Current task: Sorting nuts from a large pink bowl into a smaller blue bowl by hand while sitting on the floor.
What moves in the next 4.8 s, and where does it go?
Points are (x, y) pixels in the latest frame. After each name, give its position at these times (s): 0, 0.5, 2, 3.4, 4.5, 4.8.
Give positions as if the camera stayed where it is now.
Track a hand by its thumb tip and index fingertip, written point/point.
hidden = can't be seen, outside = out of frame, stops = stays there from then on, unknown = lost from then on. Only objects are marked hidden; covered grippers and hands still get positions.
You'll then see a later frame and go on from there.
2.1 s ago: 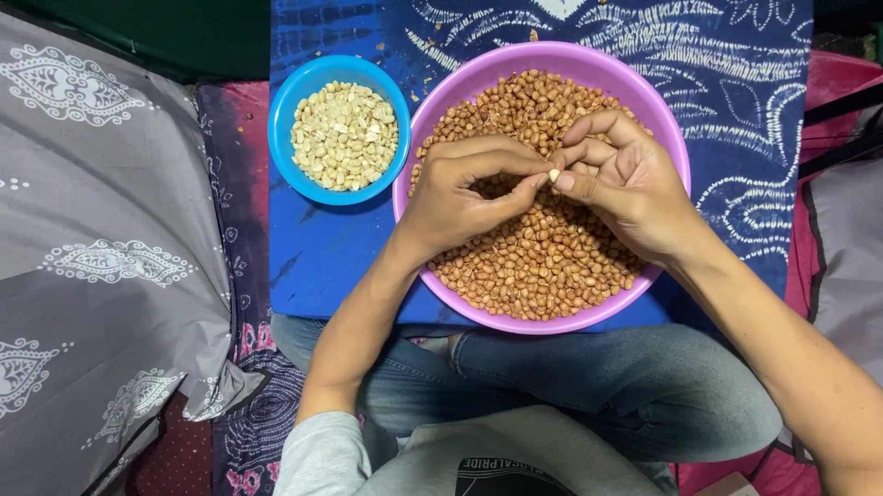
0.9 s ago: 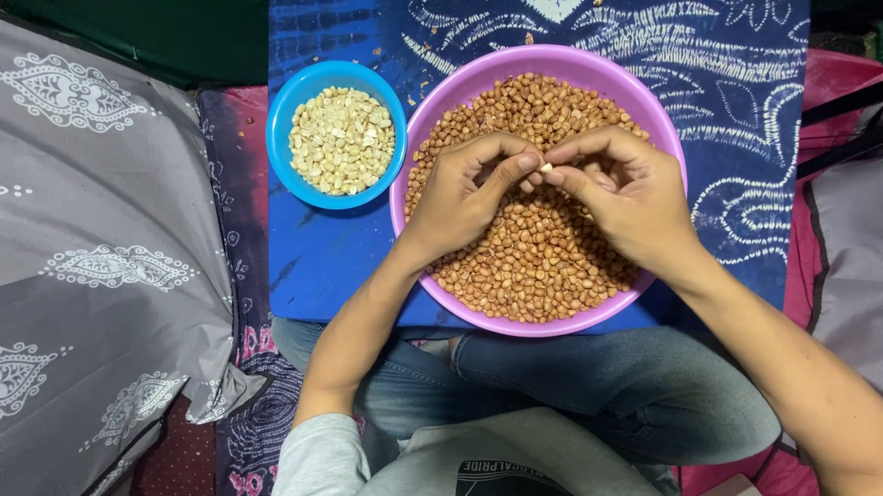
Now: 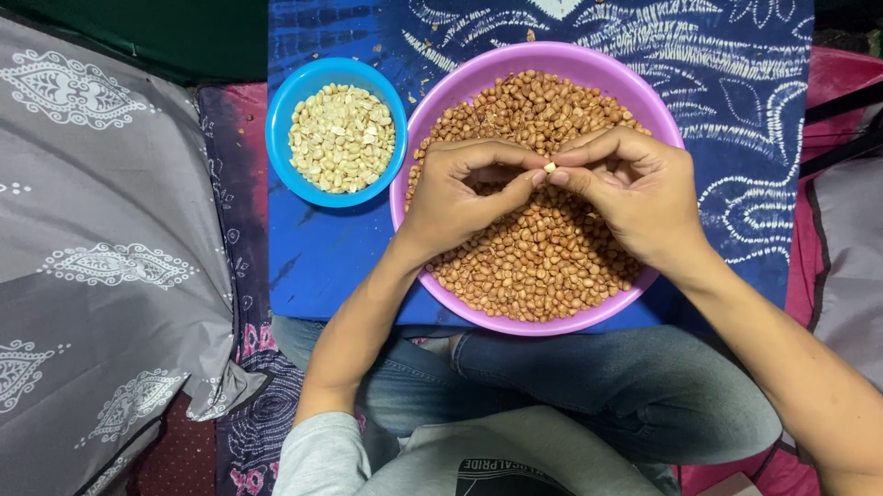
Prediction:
left hand: (536, 177)/(543, 165) (532, 167)/(542, 166) (323, 140)/(334, 138) (557, 167)/(564, 136) (555, 157)/(559, 141) (554, 161)/(563, 150)
right hand: (553, 172)/(562, 158) (549, 178)/(552, 161) (367, 127)/(352, 124) (583, 177)/(604, 103) (572, 166)/(628, 89) (570, 171)/(640, 92)

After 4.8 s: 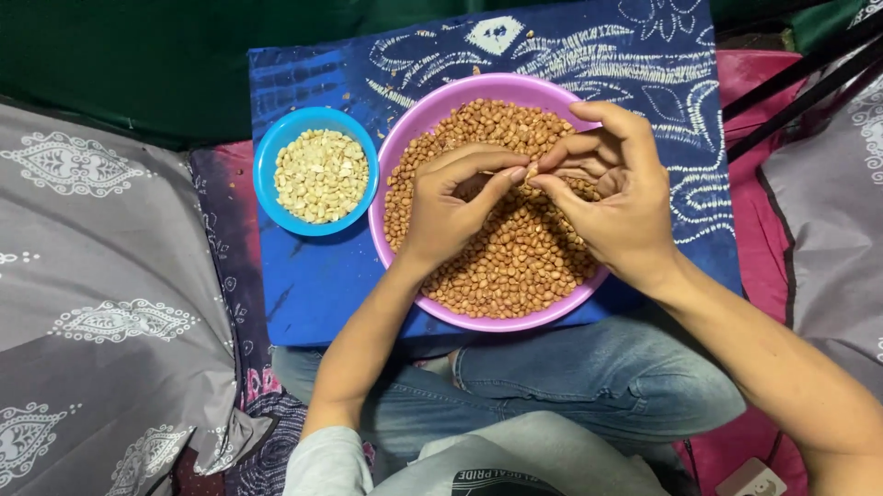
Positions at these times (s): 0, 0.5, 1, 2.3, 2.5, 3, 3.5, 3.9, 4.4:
peanut with brown skin: (531, 169) (533, 168) (535, 175) (534, 188) (533, 184) (531, 183) stops
left hand: (519, 169)/(525, 159) (515, 179)/(519, 166) (519, 188)/(521, 176) (511, 196)/(524, 191) (513, 196)/(524, 189) (508, 194)/(521, 187) (506, 196)/(521, 189) (514, 192)/(519, 181) (514, 191)/(514, 177)
right hand: (536, 176)/(579, 100) (545, 180)/(579, 106) (547, 186)/(594, 105) (553, 194)/(572, 132) (548, 189)/(577, 134) (545, 189)/(563, 140) (548, 189)/(569, 143) (538, 188)/(568, 124) (544, 183)/(570, 125)

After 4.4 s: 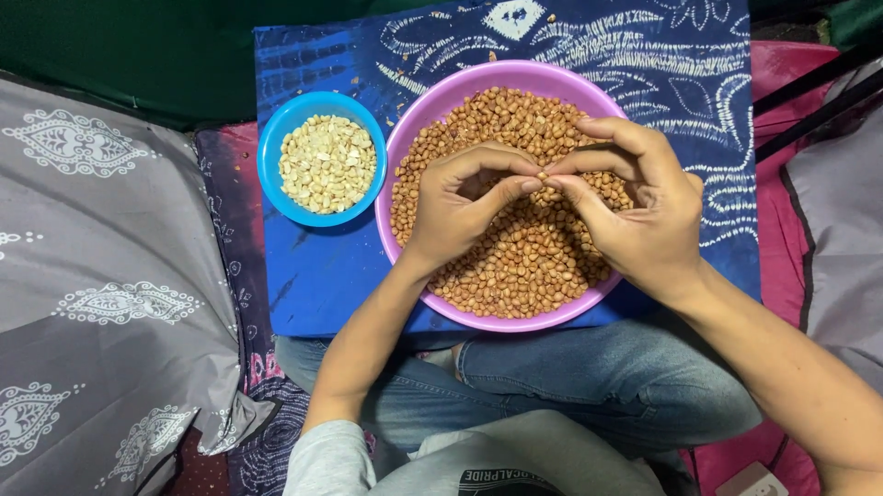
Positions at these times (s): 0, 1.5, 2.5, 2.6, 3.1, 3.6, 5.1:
peanut with brown skin: (542, 176) (541, 182) (537, 159) (537, 159) hidden hidden hidden
left hand: (530, 186)/(531, 172) (525, 185)/(532, 183) (466, 129)/(462, 104) (480, 139)/(471, 110) (475, 134)/(496, 114) (480, 124)/(485, 100) (417, 174)/(430, 135)
right hand: (562, 179)/(594, 119) (552, 189)/(554, 177) (586, 157)/(553, 142) (596, 157)/(577, 134) (532, 212)/(501, 184) (559, 113)/(521, 91) (494, 237)/(461, 171)

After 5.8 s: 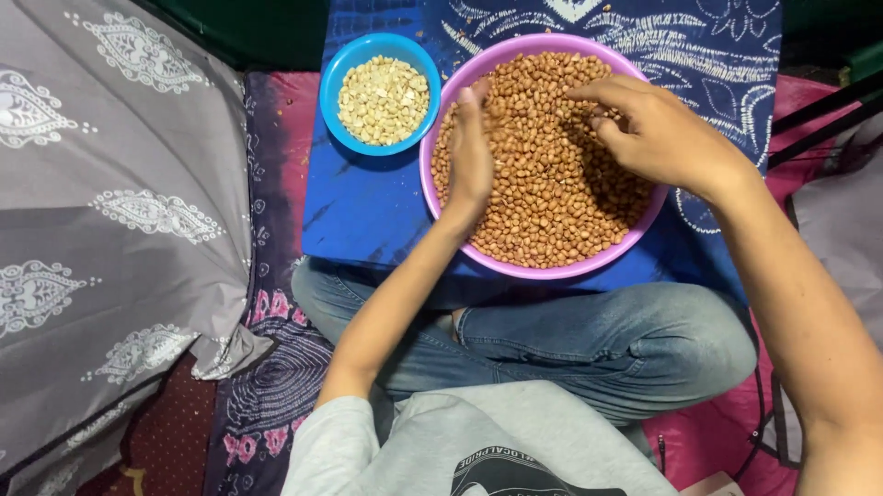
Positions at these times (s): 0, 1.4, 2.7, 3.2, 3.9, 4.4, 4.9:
left hand: (463, 100)/(483, 78) (483, 108)/(505, 86) (541, 249)/(542, 242) (534, 141)/(543, 132) (510, 140)/(511, 130) (543, 159)/(540, 142) (531, 147)/(542, 135)
right hand: (611, 126)/(571, 91) (569, 172)/(546, 127) (588, 129)/(578, 122) (600, 210)/(587, 175) (607, 150)/(590, 126) (571, 168)/(552, 131) (562, 166)/(550, 118)

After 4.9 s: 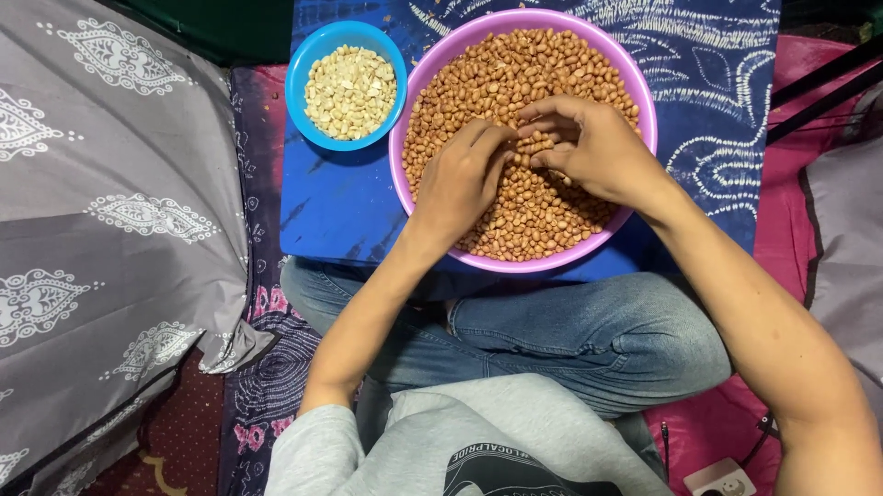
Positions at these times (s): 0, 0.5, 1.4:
left hand: (505, 150)/(515, 137) (524, 161)/(534, 137) (472, 97)/(471, 62)
right hand: (538, 168)/(523, 118) (552, 155)/(520, 70) (540, 144)/(512, 114)

